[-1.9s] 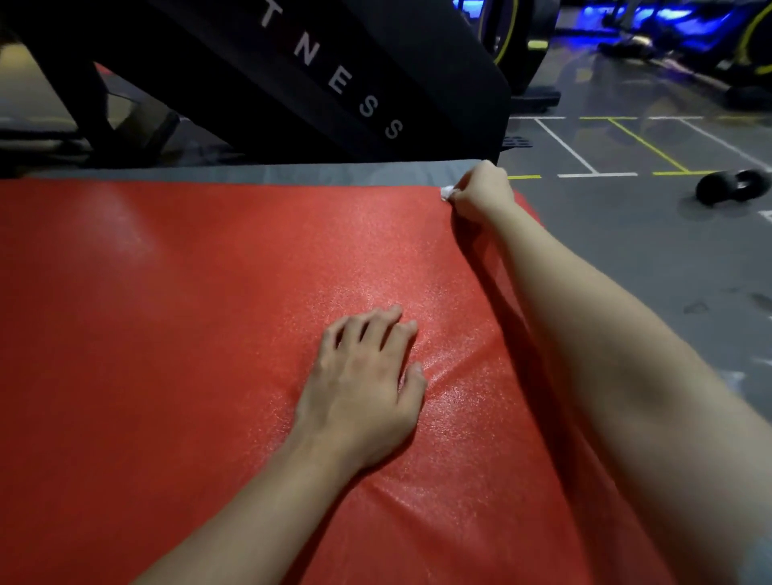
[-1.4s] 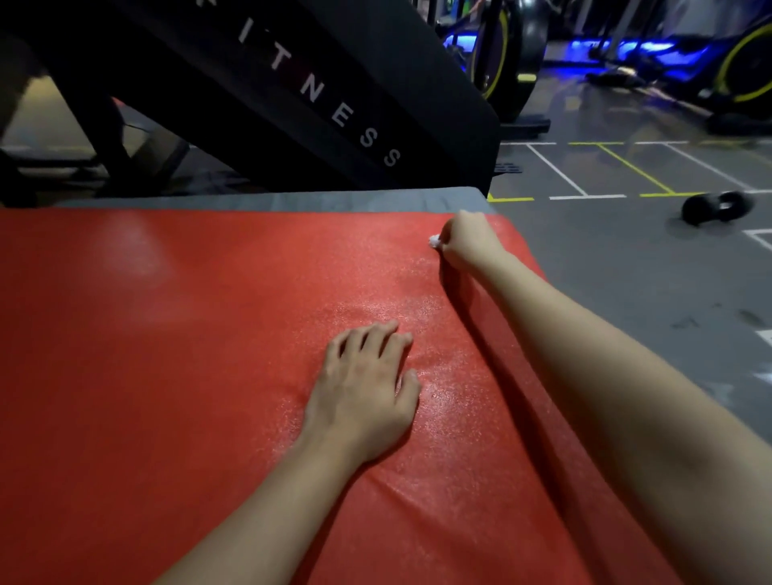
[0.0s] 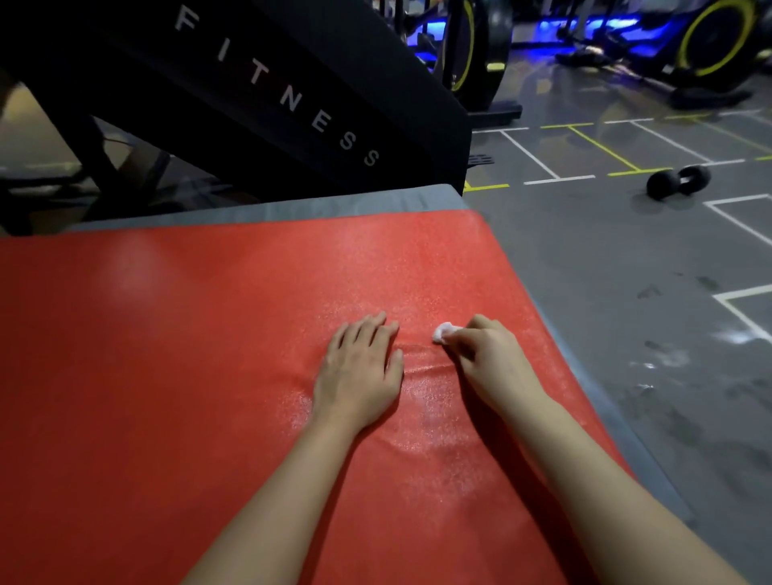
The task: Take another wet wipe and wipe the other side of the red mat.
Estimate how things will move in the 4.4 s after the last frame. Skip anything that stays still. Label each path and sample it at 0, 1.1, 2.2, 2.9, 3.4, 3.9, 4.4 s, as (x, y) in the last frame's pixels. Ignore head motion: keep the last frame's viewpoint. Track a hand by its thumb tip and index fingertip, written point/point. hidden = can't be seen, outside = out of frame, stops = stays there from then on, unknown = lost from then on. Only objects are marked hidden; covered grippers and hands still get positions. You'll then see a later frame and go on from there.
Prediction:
white wet wipe: (445, 332) (491, 480) (484, 543) (444, 396) (429, 362) (414, 311) (412, 262)
left hand: (398, 348)/(393, 320) (398, 348)/(393, 323) (396, 347)/(394, 321) (396, 346)/(397, 315) (392, 340)/(376, 304) (392, 336)/(364, 302) (397, 337)/(365, 300)
right hand: (444, 341)/(438, 342) (502, 494)/(495, 487) (492, 546)/(490, 540) (441, 399)/(445, 400) (428, 367)/(431, 363) (417, 316)/(421, 316) (418, 265)/(421, 270)

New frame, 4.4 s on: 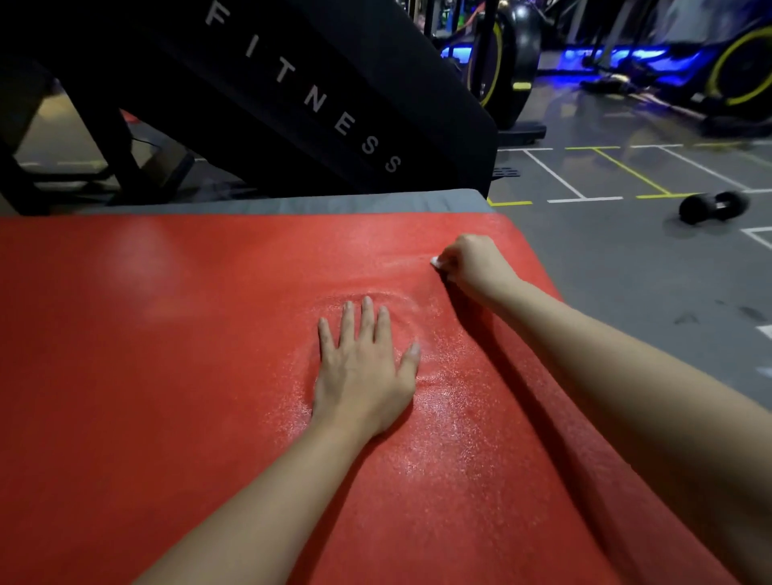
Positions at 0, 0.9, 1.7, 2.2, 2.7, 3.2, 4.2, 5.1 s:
white wet wipe: (435, 262) (426, 215) (406, 249) (418, 286) (422, 326) (428, 382) outside outside
left hand: (415, 342)/(381, 299) (415, 339)/(386, 297) (410, 338)/(383, 296) (412, 339)/(383, 297) (410, 341)/(385, 298) (358, 422)/(349, 368) (343, 436)/(342, 385) (345, 433)/(342, 383)
right hand: (441, 265)/(445, 271) (427, 214)/(431, 218) (422, 250)/(413, 245) (431, 289)/(424, 284) (441, 334)/(428, 331) (431, 390)/(436, 383) outside outside

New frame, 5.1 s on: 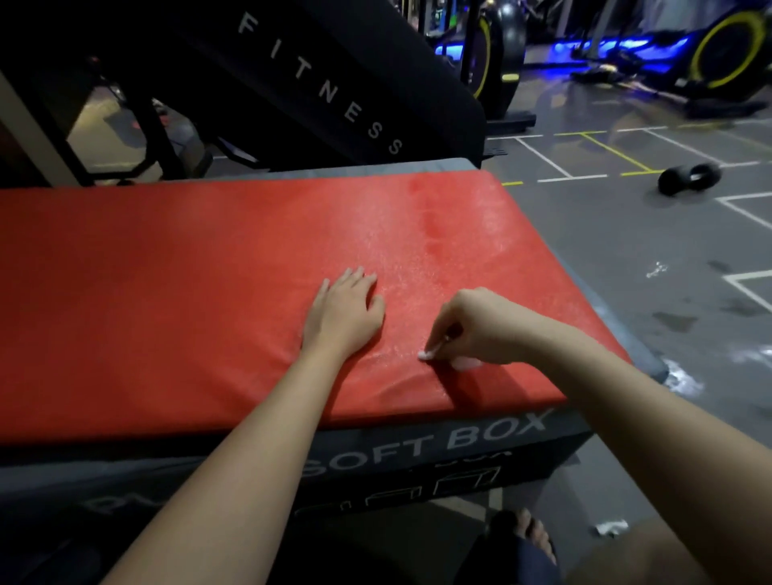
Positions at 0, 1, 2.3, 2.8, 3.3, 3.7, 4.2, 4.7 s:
white wet wipe: (428, 356) (409, 289) (403, 229) (404, 212) (399, 187) (396, 184) (378, 185) (380, 202)
left hand: (376, 294)/(371, 270) (347, 252)/(340, 233) (346, 245)/(341, 221) stops
right hand: (423, 358)/(427, 351) (404, 290)/(412, 288) (404, 230)/(410, 231) (409, 212)/(412, 213) (398, 188)/(406, 193) (395, 181)/(402, 185) (383, 189)/(382, 187) (382, 204)/(384, 207)

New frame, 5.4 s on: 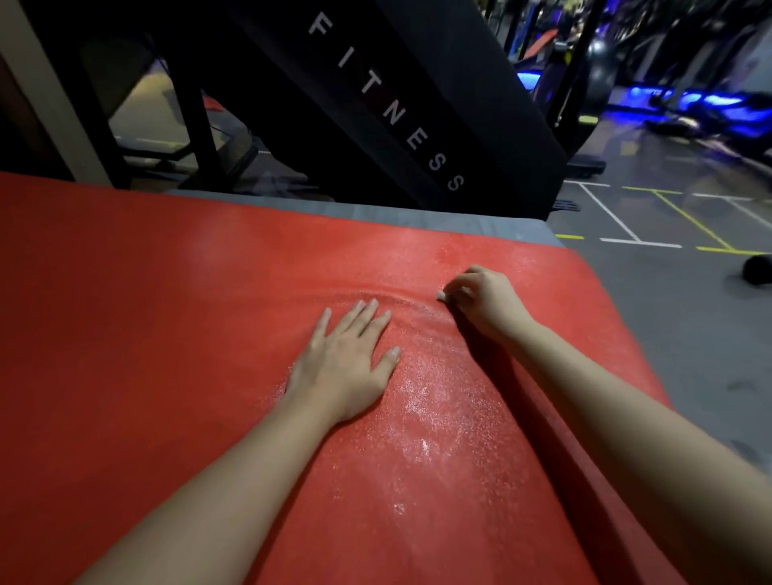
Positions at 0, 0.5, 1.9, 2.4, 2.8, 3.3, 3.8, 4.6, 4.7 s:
white wet wipe: (442, 296) (438, 331) (451, 506) outside outside outside (615, 549) (696, 555) (711, 572)
red padded mat: (235, 338) (235, 338) (235, 338) (235, 338) (235, 338) (235, 338) (222, 372) (330, 495) (330, 495)
left hand: (397, 343)/(388, 302) (397, 344)/(387, 302) (395, 348)/(380, 317) (342, 504)/(340, 445) outside/(351, 574) outside/(330, 546) outside/(415, 523) outside/(593, 563) outside/(585, 562)
right hand: (447, 298)/(447, 298) (442, 334)/(448, 336) (462, 512)/(458, 502) outside outside outside outside/(620, 549) (711, 575)/(704, 559) (722, 584)/(718, 573)

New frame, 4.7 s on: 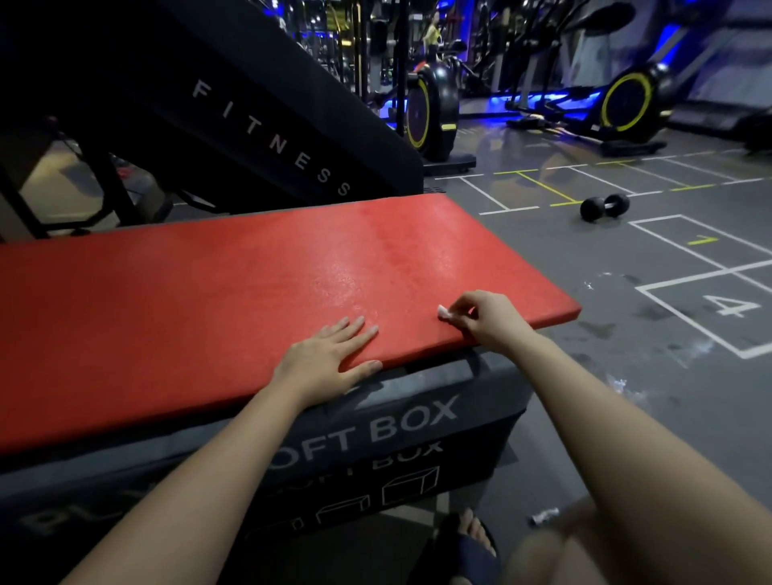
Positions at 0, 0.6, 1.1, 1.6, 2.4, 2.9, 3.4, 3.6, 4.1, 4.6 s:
white wet wipe: (444, 312) (410, 310) (435, 355) (425, 320) (403, 301) (393, 292) (378, 258) (374, 244) (369, 238) (364, 228)
left hand: (382, 363)/(381, 321) (374, 363)/(377, 325) (378, 381)/(378, 355) (343, 303)/(345, 296) (328, 286)/(326, 266) (328, 284)/(325, 265) stops
right hand: (443, 311)/(452, 315) (412, 311)/(420, 319) (437, 360)/(436, 352) (425, 318)/(429, 316) (407, 304)/(403, 300) (393, 292)/(395, 289) (378, 259)/(382, 257) (375, 244)/(378, 243) (368, 238)/(375, 239) (364, 227)/(372, 228)

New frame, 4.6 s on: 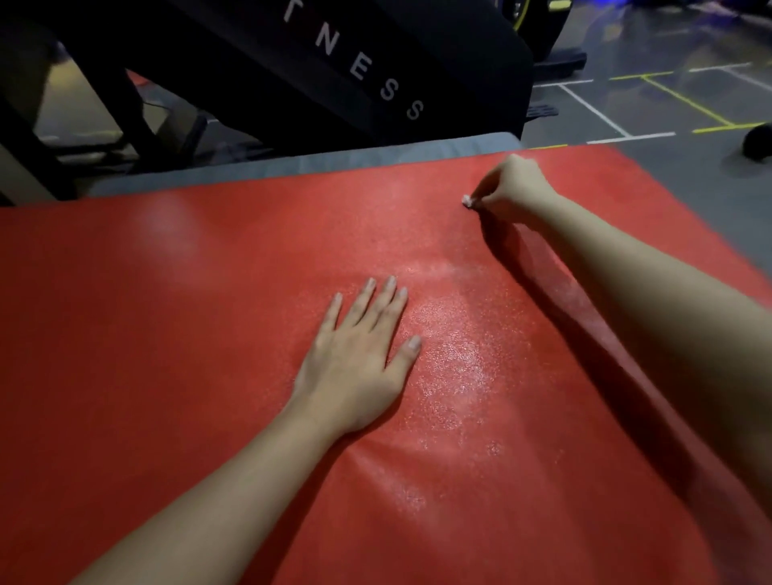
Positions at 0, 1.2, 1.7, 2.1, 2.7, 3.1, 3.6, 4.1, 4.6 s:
white wet wipe: (467, 200) (434, 163) (423, 180) (435, 206) (453, 260) (458, 285) (483, 326) (505, 364) (519, 420)
left hand: (416, 334)/(404, 281) (418, 328)/(405, 274) (416, 328)/(404, 275) (415, 326)/(402, 273) (415, 330)/(401, 278) (412, 333)/(399, 284) (416, 335)/(401, 281) (397, 347)/(385, 296) (367, 405)/(356, 354)
right hand: (468, 200)/(479, 200) (441, 167)/(437, 167) (425, 181)/(429, 179) (436, 207)/(440, 206) (454, 260)/(462, 264) (458, 286)/(467, 286) (482, 326)/(491, 324) (504, 366)/(517, 361) (518, 425)/(529, 415)

